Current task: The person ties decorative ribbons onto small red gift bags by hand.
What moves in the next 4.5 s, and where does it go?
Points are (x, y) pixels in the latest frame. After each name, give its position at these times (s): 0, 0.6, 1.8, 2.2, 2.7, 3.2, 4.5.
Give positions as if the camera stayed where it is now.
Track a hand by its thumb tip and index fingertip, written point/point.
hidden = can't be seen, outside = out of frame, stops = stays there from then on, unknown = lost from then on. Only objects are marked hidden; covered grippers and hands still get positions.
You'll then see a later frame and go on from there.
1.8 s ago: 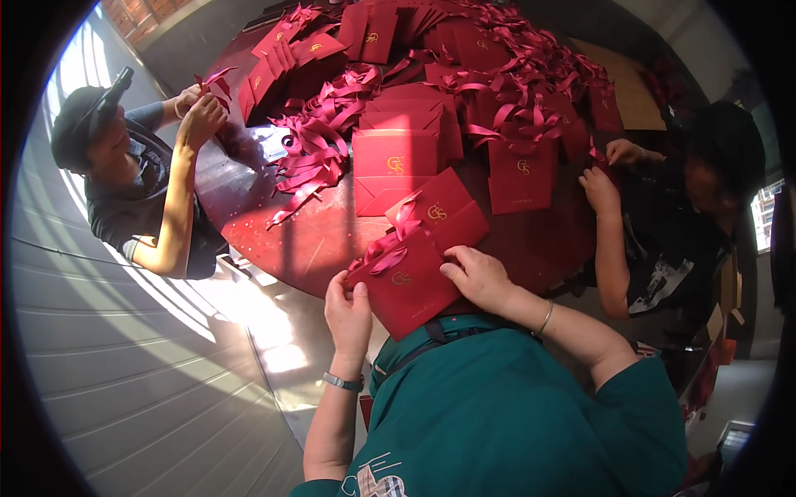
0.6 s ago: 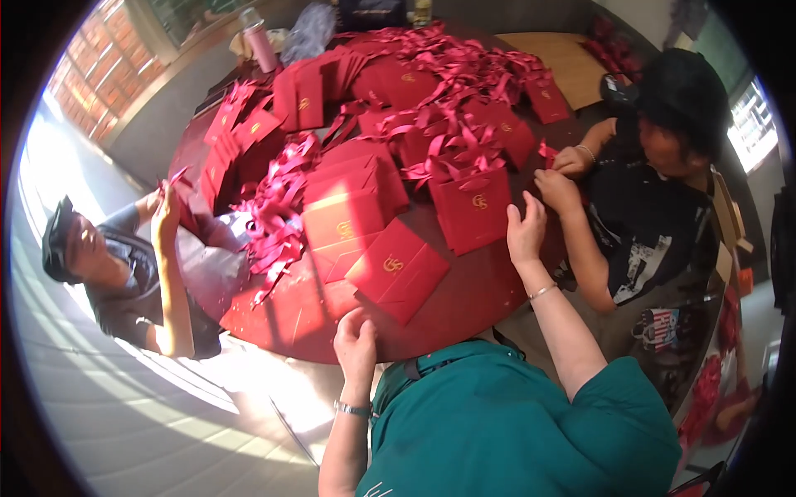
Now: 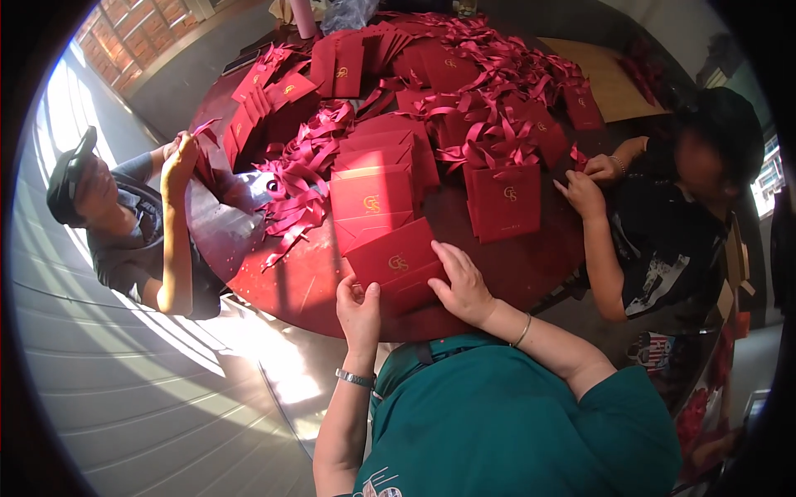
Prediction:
red gift bag with gold logo: (398, 267) (384, 298) (317, 328) (362, 317) (376, 325) (375, 324) (368, 324)
crimson satin ribbon: hidden hidden (286, 251) (406, 230) (422, 264) (419, 260) (400, 286)
left hand: (372, 285)/(361, 275) (365, 305)/(347, 291) (380, 291)/(375, 289) (368, 293)/(373, 285) (374, 288)/(379, 284) (375, 288)/(380, 283) (382, 295)/(389, 293)
right hand: (433, 279)/(437, 239) (410, 282)/(399, 263) (287, 252)/(286, 247) (422, 195)/(420, 190) (390, 286)/(394, 283) (390, 284)/(393, 282) (393, 306)/(387, 282)

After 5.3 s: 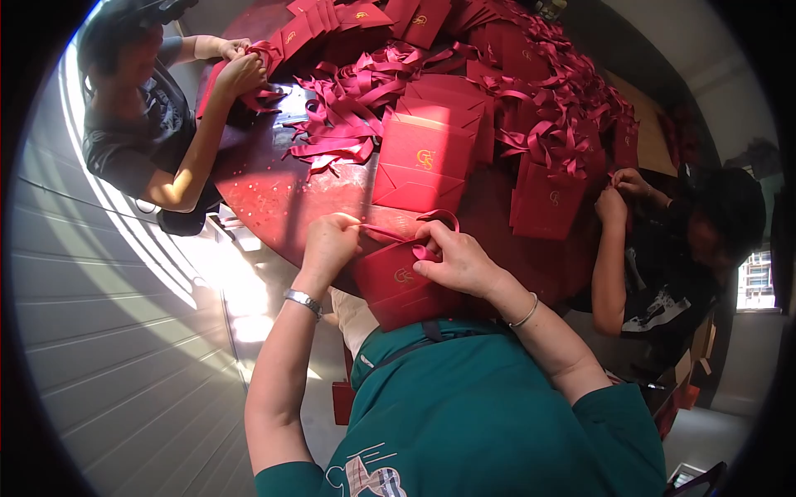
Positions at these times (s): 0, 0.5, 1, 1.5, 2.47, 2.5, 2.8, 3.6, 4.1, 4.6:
red gift bag with gold logo: (404, 283) (409, 281) (412, 278) (411, 281) (416, 279) (415, 278) (427, 270) (405, 263) (409, 264) (401, 266)
crimson satin ribbon: (420, 242) (425, 237) (433, 237) (433, 248) (401, 284) (396, 284) (420, 244) (411, 234) stops
left hand: (357, 226)/(362, 226) (355, 236)/(357, 231) (368, 260)/(369, 249) (369, 257)/(369, 250) (379, 255)/(378, 248) (379, 255)/(379, 248) (374, 242)/(379, 237) (376, 231)/(380, 225) (383, 230)/(388, 224) (379, 240)/(380, 233)
right hand: (420, 267)/(421, 238) (424, 264)/(423, 233) (453, 224)/(456, 217) (454, 269)/(441, 234) (410, 304)/(401, 293) (405, 302)/(397, 289) (377, 295)/(379, 288) (413, 241)/(408, 237) (424, 229)/(419, 221) (412, 243)/(409, 237)

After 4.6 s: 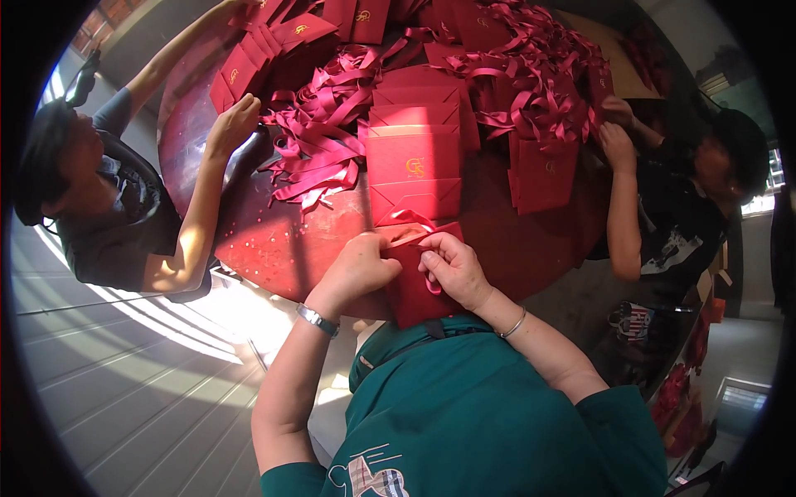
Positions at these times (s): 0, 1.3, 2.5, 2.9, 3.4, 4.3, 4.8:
red gift bag with gold logo: (420, 278) (420, 271) (418, 270) (426, 267) (425, 274) (437, 286) (441, 285)
crimson satin ribbon: (425, 248) (401, 222) (404, 224) (393, 214) (396, 217) (432, 277) (434, 285)
left hand: (392, 260)/(389, 251) (383, 249)/(384, 244) (386, 250)/(395, 249) (386, 250)/(386, 246) (387, 253)/(390, 243) (408, 265)/(410, 254) (422, 277)/(419, 273)
right hand: (425, 253)/(420, 248) (403, 254)/(409, 252) (410, 247)/(412, 245) (405, 248)/(411, 248) (405, 253)/(410, 252) (423, 229)/(428, 220) (432, 265)/(439, 254)

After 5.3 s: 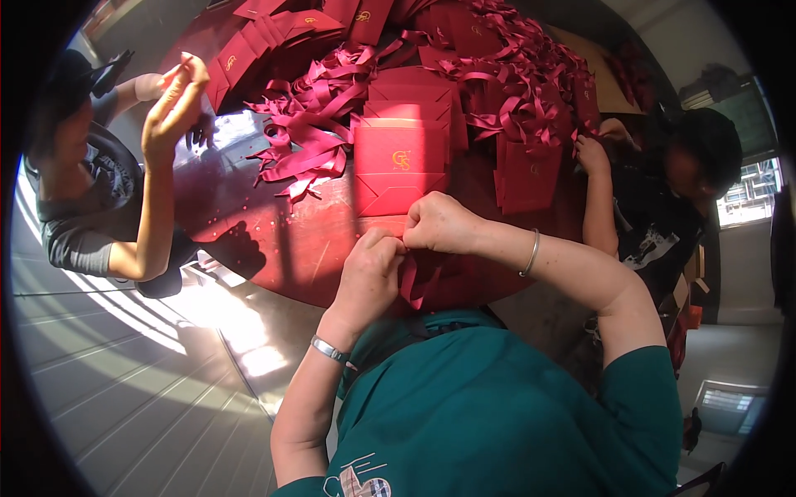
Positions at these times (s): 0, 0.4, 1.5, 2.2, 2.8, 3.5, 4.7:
red gift bag with gold logo: (433, 276) (445, 280) (430, 270) (423, 272) (440, 261) (536, 183) hidden
crimson satin ribbon: (413, 273) (420, 227) (409, 218) (408, 224) (423, 226) (541, 147) hidden
left hand: (396, 257)/(401, 251) (404, 264)/(405, 257) (397, 245)/(397, 239) (398, 248)/(395, 243) (395, 258)/(391, 254) (312, 232)/(303, 216) (420, 220)/(424, 195)
right hand: (410, 242)/(415, 241) (428, 150)/(432, 153) (438, 219)/(447, 204) (439, 262)/(436, 259) (457, 173)/(448, 179) (544, 186)/(549, 164) (476, 211)/(466, 188)

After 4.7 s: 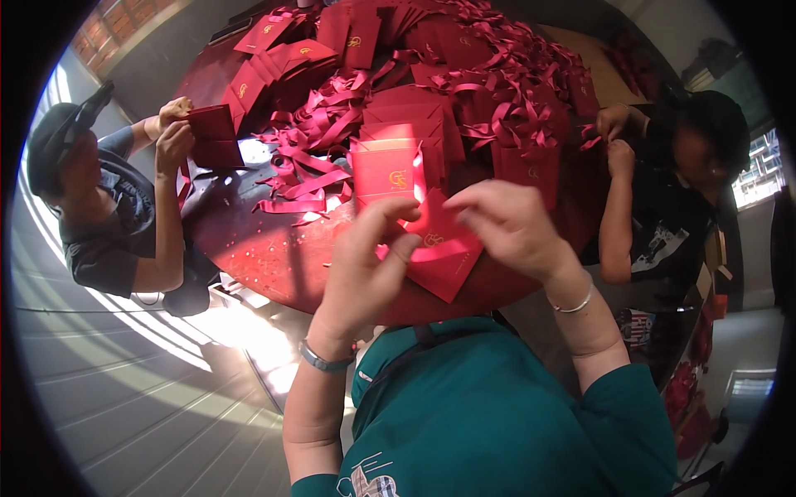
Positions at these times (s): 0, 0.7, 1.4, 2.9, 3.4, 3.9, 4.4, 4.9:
red gift bag with gold logo: (438, 252) (440, 260) (437, 271) (439, 271) (437, 270) (436, 270) (436, 268) (440, 264)
crimson satin ribbon: (429, 248) (426, 218) (427, 225) (434, 215) (430, 215) (431, 217) (422, 221) (436, 230)
left hand: (407, 233)/(408, 209) (419, 225)/(412, 221) (417, 236)/(414, 230) (427, 233)/(429, 229) (419, 229)/(419, 225) (423, 225)/(424, 222) (382, 197)/(378, 196) (392, 266)/(384, 241)
right hand: (459, 219)/(448, 198) (442, 224)/(442, 219) (440, 235)/(443, 233) (443, 230)/(442, 224) (439, 230)/(437, 225) (437, 232)/(434, 227) (443, 232)/(439, 226) (480, 225)/(471, 207)

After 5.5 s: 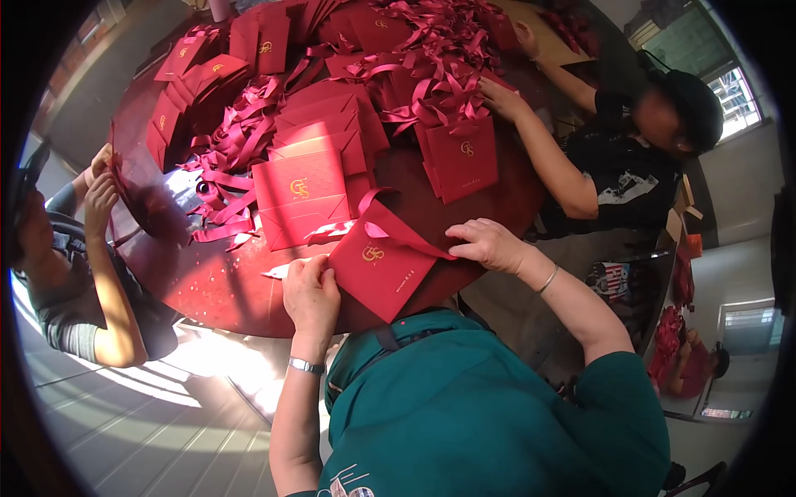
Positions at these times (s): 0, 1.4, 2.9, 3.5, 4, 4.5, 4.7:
crimson satin ribbon: (386, 232) (374, 236) (373, 232) (354, 236) (348, 230) stops
left hand: (328, 272)/(324, 260) (334, 266)/(335, 253) (337, 262)/(337, 253) (352, 251)/(357, 252) (332, 248)/(344, 250) stops
right hand: (466, 250)/(452, 248) (375, 281)/(364, 270) (352, 283)/(346, 278) (362, 239)/(360, 235) (353, 245)/(354, 243) stops

